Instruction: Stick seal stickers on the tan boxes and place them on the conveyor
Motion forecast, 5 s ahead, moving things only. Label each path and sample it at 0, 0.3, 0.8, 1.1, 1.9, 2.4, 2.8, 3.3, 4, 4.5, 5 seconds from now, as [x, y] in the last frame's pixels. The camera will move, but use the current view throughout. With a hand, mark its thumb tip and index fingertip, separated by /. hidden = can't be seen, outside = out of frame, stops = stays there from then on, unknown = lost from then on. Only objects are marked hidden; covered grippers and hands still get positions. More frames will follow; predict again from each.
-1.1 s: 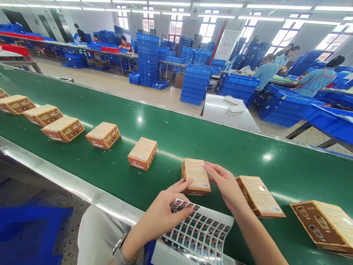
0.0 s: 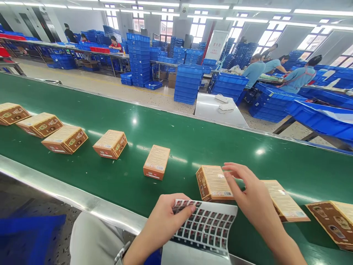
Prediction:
sheet of seal stickers: [203, 227] [189, 230] [173, 225] [179, 228] [200, 235] [193, 230] [184, 230] [180, 224] [195, 230] [188, 229] [178, 231]
tan box: [157, 162] [157, 162] [157, 162] [177, 168] [195, 173] [254, 196] stops
tan box: [111, 144] [111, 144] [111, 144] [111, 144] [111, 144] [111, 144] [111, 144] [174, 164] [190, 167] [259, 196] [259, 196]
left hand: [196, 206]/[194, 217] [186, 200]/[179, 215] [165, 200]/[164, 209] [179, 201]/[170, 213] [200, 210]/[184, 216] [184, 198]/[181, 211] [171, 196]/[170, 210] [170, 196]/[170, 203] [190, 201]/[184, 206] [180, 201]/[174, 214] [173, 208]/[173, 209]
right hand: [224, 175]/[220, 172] [197, 200]/[190, 201] [190, 156]/[190, 153] [187, 155]/[187, 159] [200, 161]/[203, 164] [199, 185]/[193, 181] [188, 196]/[185, 201] [188, 153]/[187, 155] [198, 156]/[203, 156] [186, 191]/[180, 189] [179, 203]/[174, 209]

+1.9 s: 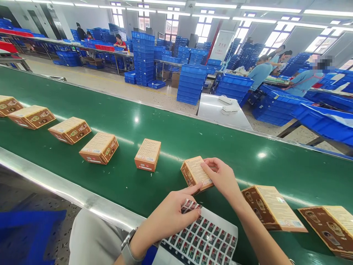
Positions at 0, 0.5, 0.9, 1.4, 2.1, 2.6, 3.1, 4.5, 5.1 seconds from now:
sheet of seal stickers: [200, 237] [193, 232] [183, 231] [179, 225] [195, 231] [188, 230] [177, 232] [199, 237] [177, 238]
tan box: [197, 174] [260, 201] [260, 201] [260, 201] [260, 201] [260, 201] [260, 201] [260, 201] hidden
tan box: [148, 155] [148, 155] [148, 155] [179, 164] [193, 168] [265, 202] stops
left hand: [201, 212]/[184, 218] [185, 199]/[181, 211] [171, 196]/[170, 210] [171, 196]/[170, 203] [190, 202]/[184, 207] [180, 201]/[174, 214] [173, 209]/[173, 209] [189, 215]/[181, 225] [172, 208]/[165, 218]
right hand: [202, 162]/[205, 165] [201, 186]/[194, 182] [189, 197]/[185, 202] [190, 153]/[188, 155] [200, 157]/[205, 157] [187, 192]/[181, 189] [180, 203]/[174, 210] [210, 166]/[212, 163] [175, 204]/[172, 211]

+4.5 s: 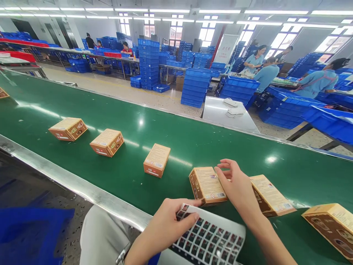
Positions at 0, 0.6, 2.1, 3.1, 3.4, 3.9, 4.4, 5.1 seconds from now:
sheet of seal stickers: [207, 237] [186, 236] [196, 224] [178, 232] [178, 245] [184, 243] [191, 236] [216, 243]
left hand: [197, 216]/[189, 225] [180, 208]/[173, 217] [187, 200]/[178, 213] [164, 224]/[163, 204] [170, 224]/[174, 228] [172, 214]/[170, 228] [178, 209]/[176, 218] [220, 225]/[210, 227]
right hand: [217, 168]/[219, 165] [184, 203]/[181, 209] [208, 172]/[208, 166] [182, 224]/[185, 225] [184, 223]/[183, 225] [189, 209]/[185, 212] [212, 185]/[212, 190] [223, 170]/[219, 174]

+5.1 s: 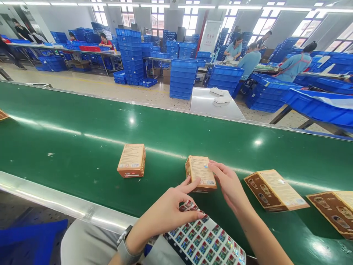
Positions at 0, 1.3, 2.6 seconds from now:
sheet of seal stickers: [204, 239] [175, 229] [172, 226]
left hand: [207, 221]/[198, 224] [158, 196]/[158, 207] [154, 202]/[154, 218]
right hand: [208, 163]/[206, 167] [183, 171]/[183, 174] [192, 184]/[188, 180]

